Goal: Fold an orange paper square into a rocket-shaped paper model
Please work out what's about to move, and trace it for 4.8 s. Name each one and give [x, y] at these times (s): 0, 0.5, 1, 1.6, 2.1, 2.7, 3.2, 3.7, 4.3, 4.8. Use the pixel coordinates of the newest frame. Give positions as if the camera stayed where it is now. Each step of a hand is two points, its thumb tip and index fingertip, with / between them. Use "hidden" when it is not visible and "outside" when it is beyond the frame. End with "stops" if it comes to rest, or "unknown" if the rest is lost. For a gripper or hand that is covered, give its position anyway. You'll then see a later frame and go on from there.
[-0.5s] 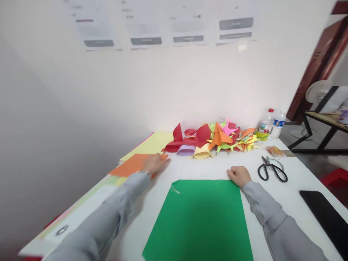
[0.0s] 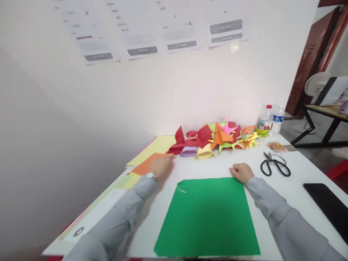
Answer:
orange paper sheet: [148, 164] [188, 171] [205, 172] [221, 171] [224, 169] [221, 163] [226, 166] [222, 169] [219, 167] [217, 166]
left hand: [170, 162]/[168, 166] [205, 173]/[204, 177] [226, 178]/[222, 180] [208, 168]/[202, 155] [201, 171]/[209, 164] [204, 165]/[209, 160] [201, 168]/[208, 162] [204, 169]/[209, 165] [201, 166]/[206, 162] [199, 164]/[203, 161]
right hand: [232, 169]/[237, 175] [231, 168]/[237, 175] [227, 175]/[223, 175] [242, 156]/[238, 158] [231, 168]/[232, 162] [231, 166]/[231, 159] [231, 167]/[231, 161] [231, 169]/[230, 163] [231, 170]/[229, 164] [231, 168]/[229, 166]

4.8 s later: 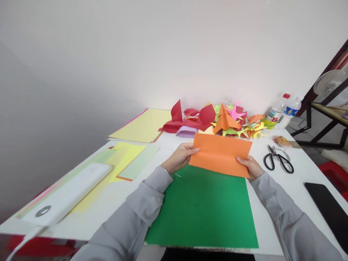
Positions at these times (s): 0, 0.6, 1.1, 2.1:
orange paper sheet: [220, 154] [215, 145] [216, 152] [213, 149]
left hand: [201, 150]/[205, 146] [200, 145]/[203, 143] [205, 154]/[210, 145] [208, 156]/[204, 138]
right hand: [237, 159]/[233, 156] [249, 149]/[248, 141] [228, 163]/[224, 162] [227, 161]/[225, 167]

